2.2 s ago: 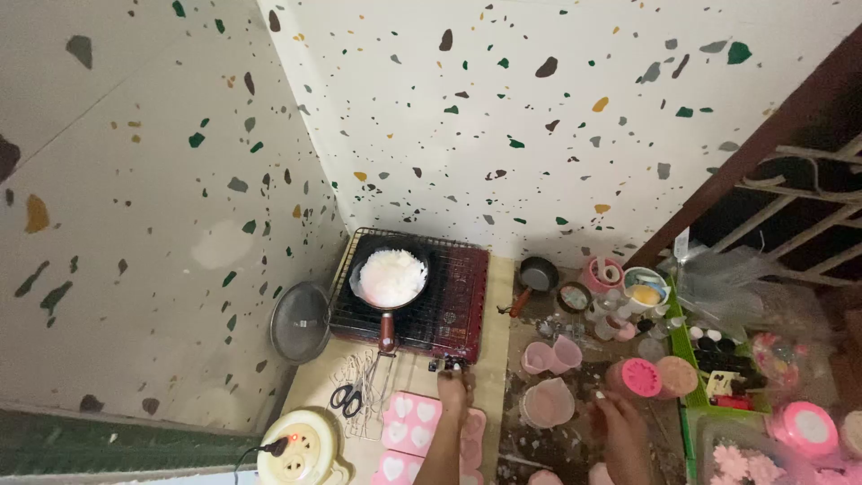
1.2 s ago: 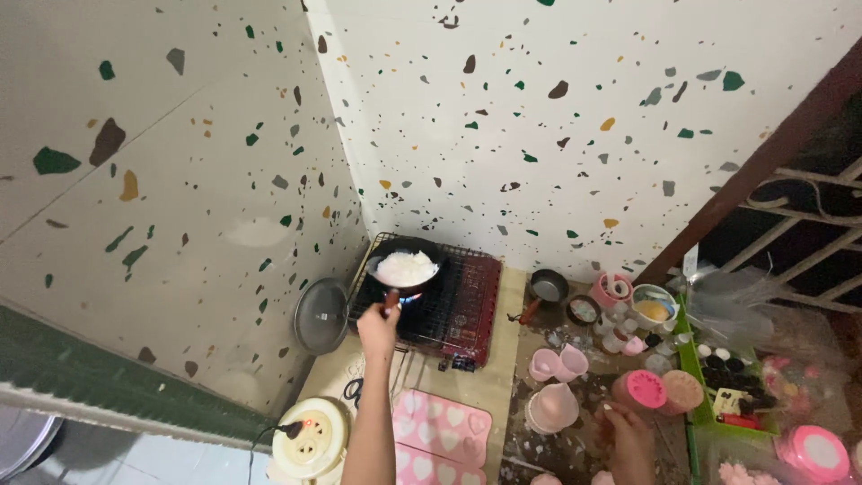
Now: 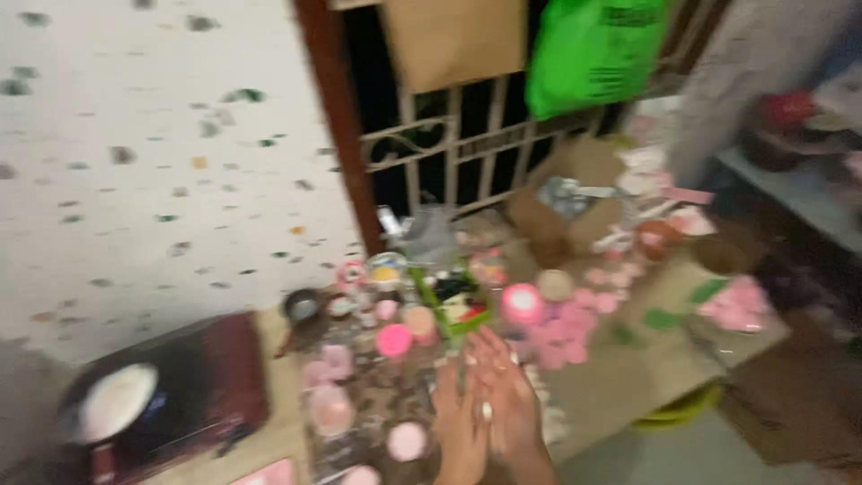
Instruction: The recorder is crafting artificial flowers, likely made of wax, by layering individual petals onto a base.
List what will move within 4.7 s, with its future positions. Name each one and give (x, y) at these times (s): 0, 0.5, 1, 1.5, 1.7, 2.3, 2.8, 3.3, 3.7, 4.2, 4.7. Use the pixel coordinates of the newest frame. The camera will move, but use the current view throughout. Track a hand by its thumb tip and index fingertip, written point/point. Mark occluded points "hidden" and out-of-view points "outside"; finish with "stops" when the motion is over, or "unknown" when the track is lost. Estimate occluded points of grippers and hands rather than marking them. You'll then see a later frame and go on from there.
roll of plastic wrap with green print: (687, 290) (687, 290) (787, 409) (787, 416) (733, 408) (788, 422) (807, 420) (778, 417) (780, 417) (771, 415) (761, 417)
left hand: (485, 410)/(466, 371) (570, 413)/(573, 406) (620, 483)/(603, 467) (668, 424)/(644, 395) (644, 421)/(640, 407) (665, 410)/(681, 413) (667, 405)/(688, 413) (642, 439)/(661, 432) (640, 427)/(659, 422) (638, 433)/(656, 429) (636, 433)/(647, 431)
right hand: (506, 370)/(483, 349) (681, 403)/(680, 394) (769, 388)/(751, 380) (803, 385)/(772, 382) (751, 389)/(744, 394) (804, 417)/(790, 418) (831, 425)/(812, 421) (733, 411)/(722, 397) (692, 406)/(681, 399) (679, 404)/(672, 400) (667, 405)/(663, 397)

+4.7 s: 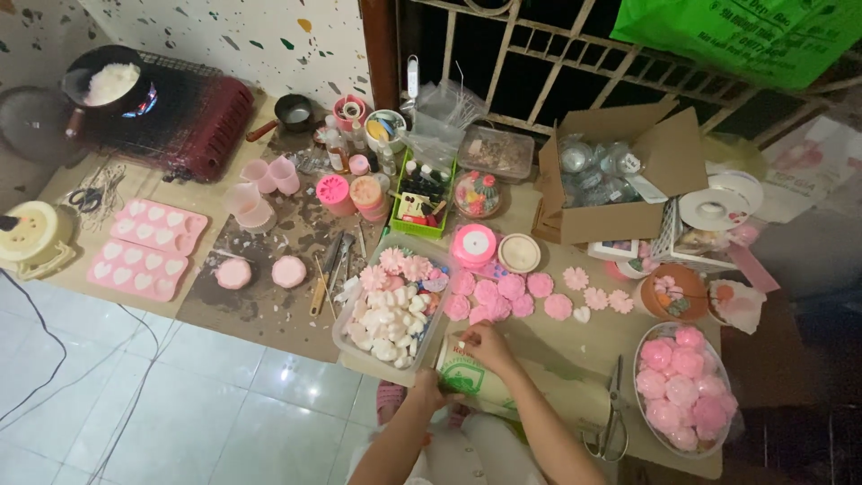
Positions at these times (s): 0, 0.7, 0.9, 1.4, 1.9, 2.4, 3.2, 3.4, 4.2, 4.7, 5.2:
roll of plastic wrap with green print: (523, 385) (519, 389) (518, 388) (514, 380) (615, 367) (644, 432) (516, 392) (514, 390) (518, 383) stops
left hand: (439, 364)/(453, 367) (434, 368)/(435, 371) (448, 361)/(438, 372) (454, 343)/(438, 351) (506, 315)/(534, 341) (514, 303)/(549, 331) (439, 358)/(458, 364) (437, 358)/(454, 363) (433, 348)/(452, 359) (466, 354)/(463, 346) (505, 362)/(514, 354)
right hand: (464, 347)/(464, 338) (465, 344)/(466, 341) (470, 338)/(468, 339) (595, 384)/(606, 390) (562, 351)/(598, 368) (627, 417)/(680, 373) (591, 382)/(586, 386) (584, 380)/(578, 387) (533, 393)/(541, 373) (543, 371)/(544, 366) (547, 378)/(545, 374)

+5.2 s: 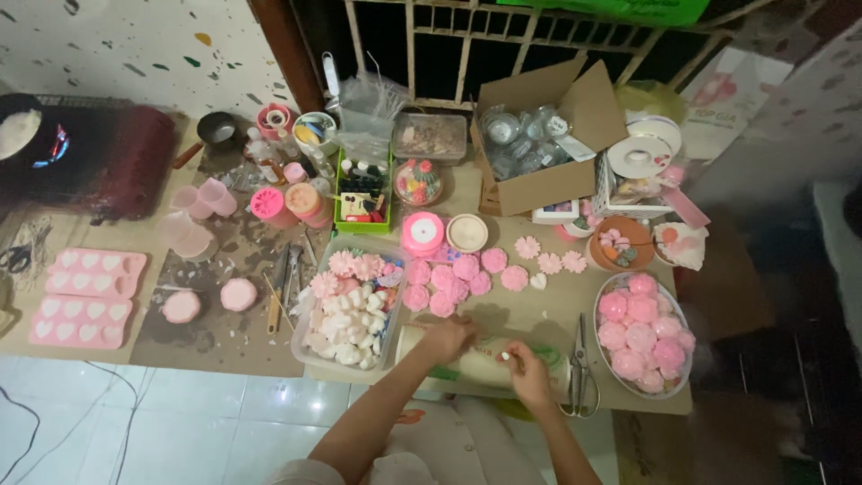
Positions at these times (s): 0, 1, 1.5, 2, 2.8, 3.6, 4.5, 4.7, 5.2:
left hand: (466, 347)/(474, 337) (459, 337)/(467, 334) (438, 333)/(443, 329) (423, 331)/(424, 327) (400, 364)/(408, 360) (400, 380)/(408, 375) (417, 361)/(416, 362) (415, 362)/(415, 364) (420, 334)/(422, 334)
right hand: (508, 354)/(506, 351) (477, 353)/(484, 328) (478, 339)/(477, 334) (482, 342)/(481, 336) (486, 364)/(481, 358) (533, 323)/(545, 302) (464, 292)/(438, 277) (466, 298)/(450, 288) (456, 280)/(453, 276)

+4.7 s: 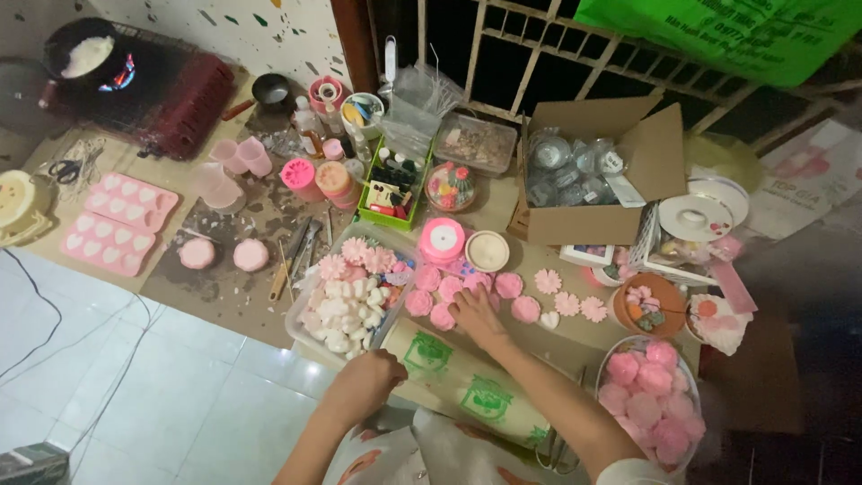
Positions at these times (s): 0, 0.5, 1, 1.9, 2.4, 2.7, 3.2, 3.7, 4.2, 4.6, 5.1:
pink wax flower: (465, 299) (459, 309) (431, 333) (428, 340) (437, 339) (437, 336) (431, 347) (437, 333) stops
large metal scissors: (563, 428) (563, 428) (563, 428) (563, 428) (563, 428) (563, 428) (563, 428) (574, 419) (523, 471) (468, 409) (501, 396)
left hand: (395, 382)/(394, 383) (408, 353)/(410, 355) (413, 337)/(425, 337) (417, 302)/(434, 303) (431, 317)/(437, 312) (420, 349)/(435, 326) (425, 352)/(437, 340) (433, 335)/(443, 322) (435, 325)/(445, 312) (433, 332)/(443, 323) (429, 331)/(443, 317)
right hand: (470, 323)/(457, 308) (462, 305)/(460, 298) (435, 336)/(426, 324) (425, 359)/(424, 325) (432, 357)/(431, 326) (434, 354)/(434, 330) (484, 351)/(490, 341) (558, 444)/(583, 439) (508, 479)/outside (488, 403)/(447, 422) (508, 433)/(535, 390)

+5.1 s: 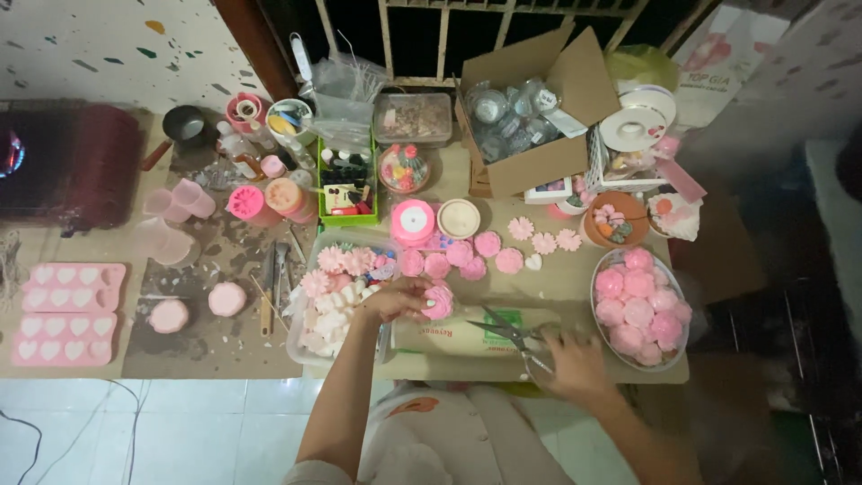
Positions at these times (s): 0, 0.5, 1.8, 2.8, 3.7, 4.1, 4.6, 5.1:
pink wax flower: (436, 300) (435, 302) (482, 264) (504, 283) (531, 330) (524, 354) (518, 338) (505, 335)
large metal scissors: (517, 338) (484, 340) (579, 335) (589, 385) stops
left hand: (428, 304)/(436, 288) (429, 304)/(437, 291) (458, 273)/(464, 255) (481, 281)/(497, 260) (509, 317)/(527, 309) (501, 335)/(524, 339) (496, 333)/(513, 321) (489, 353)/(505, 318)
right hand: (530, 369)/(542, 324) (505, 357)/(512, 332) (569, 351)/(587, 356) (531, 307)/(534, 310) (537, 324)/(535, 304) (532, 340)/(531, 323) (558, 365)/(550, 331) (561, 335)/(566, 334)

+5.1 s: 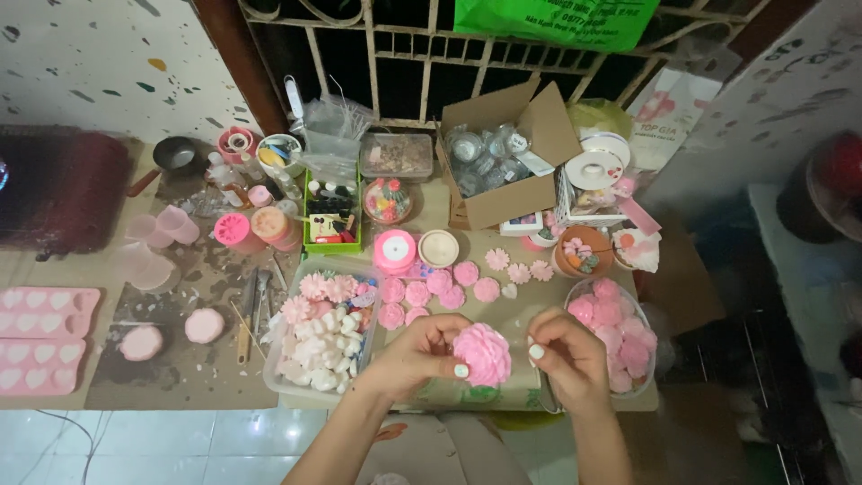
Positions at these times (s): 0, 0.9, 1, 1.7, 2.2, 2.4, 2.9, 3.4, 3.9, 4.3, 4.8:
pink wax flower: (481, 354) (487, 360) (488, 364) (485, 360) (479, 353) (476, 355) (475, 359) (467, 362) (474, 355) (474, 328) (496, 322)
left hand: (466, 371)/(480, 339) (472, 374)/(486, 342) (471, 381)/(488, 348) (464, 375)/(491, 348) (461, 369)/(482, 338) (461, 374)/(477, 343) (458, 376)/(474, 345) (450, 375)/(469, 345) (459, 377)/(477, 346) (467, 358)/(480, 313) (492, 355)/(503, 299)
right hand: (533, 355)/(536, 353) (507, 376)/(502, 351) (545, 362)/(536, 339) (513, 384)/(517, 365) (516, 342)/(516, 339) (517, 347)/(518, 339) (511, 361)/(505, 352) (508, 381)/(503, 347) (495, 341)/(500, 339) (494, 314)/(488, 310) (508, 316)/(491, 318)

